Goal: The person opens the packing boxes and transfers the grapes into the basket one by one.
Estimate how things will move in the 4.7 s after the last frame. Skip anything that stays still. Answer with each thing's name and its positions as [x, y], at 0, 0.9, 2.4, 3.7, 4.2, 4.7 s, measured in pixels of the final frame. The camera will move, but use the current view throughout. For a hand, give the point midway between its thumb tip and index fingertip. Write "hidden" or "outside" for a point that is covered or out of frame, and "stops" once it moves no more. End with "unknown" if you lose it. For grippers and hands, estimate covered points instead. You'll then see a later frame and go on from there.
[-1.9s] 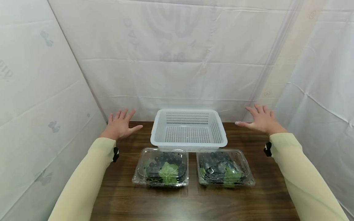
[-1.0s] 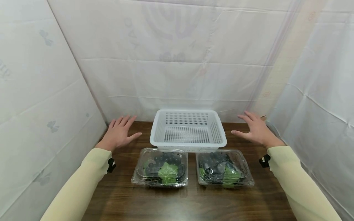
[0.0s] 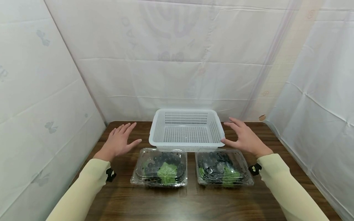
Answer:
left hand: [133, 132] [134, 138] [134, 146] [131, 157] stops
right hand: [219, 133] [208, 140] [192, 155] [170, 172] [165, 176] [163, 177]

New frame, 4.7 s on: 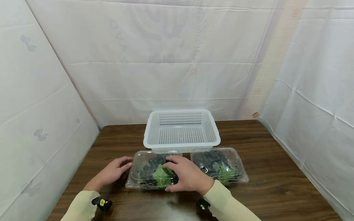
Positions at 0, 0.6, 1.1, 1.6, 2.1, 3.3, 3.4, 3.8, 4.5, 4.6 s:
right hand: [160, 179] [159, 178] [159, 178] [158, 178] [156, 177] [148, 177] [147, 177] [145, 177] [138, 180] [137, 179]

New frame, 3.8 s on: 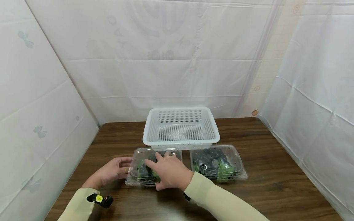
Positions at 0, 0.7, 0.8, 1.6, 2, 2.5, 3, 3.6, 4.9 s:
right hand: [145, 175] [138, 177] [136, 177] [133, 175] [132, 174] [131, 174] [129, 173] [129, 172] [126, 167]

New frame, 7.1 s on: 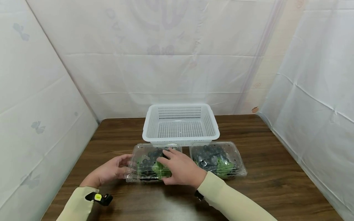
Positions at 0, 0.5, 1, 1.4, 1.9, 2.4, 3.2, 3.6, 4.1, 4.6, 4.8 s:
clear plastic clamshell box of grapes: [155, 163] [155, 163] [155, 163] [155, 163] [155, 163] [155, 163] [152, 164] [150, 165] [146, 166] [142, 167] [140, 168]
left hand: [129, 163] [129, 163] [130, 162] [129, 162] [129, 162] [129, 162] [128, 162] [125, 162] [120, 161] [116, 161] [114, 160]
right hand: [155, 170] [161, 171] [165, 170] [165, 170] [164, 169] [162, 168] [161, 162] [158, 154] [154, 144] [149, 139] [147, 139]

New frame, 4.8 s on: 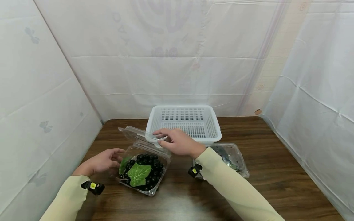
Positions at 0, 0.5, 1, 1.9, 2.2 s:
clear plastic clamshell box of grapes: [143, 168] [139, 168] [135, 166] stops
left hand: [117, 160] [113, 156] [112, 151] [97, 167] [105, 174]
right hand: [150, 139] [147, 138] [145, 136] [144, 136] [143, 134]

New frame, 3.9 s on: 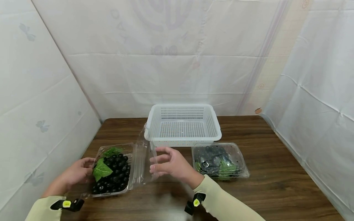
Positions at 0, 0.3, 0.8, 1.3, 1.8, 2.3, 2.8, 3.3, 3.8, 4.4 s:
clear plastic clamshell box of grapes: [118, 169] [116, 170] [119, 172] [125, 172] [132, 172] [132, 172] [133, 172] [133, 172] [136, 169] [136, 168]
left hand: [88, 166] [86, 166] [90, 164] [96, 164] [105, 164] [104, 164] [104, 164] [104, 165] [108, 161] [108, 161]
right hand: [148, 159] [148, 167] [157, 164] [166, 162] [175, 162] [179, 160] [183, 152] [181, 150] [165, 153] [146, 155]

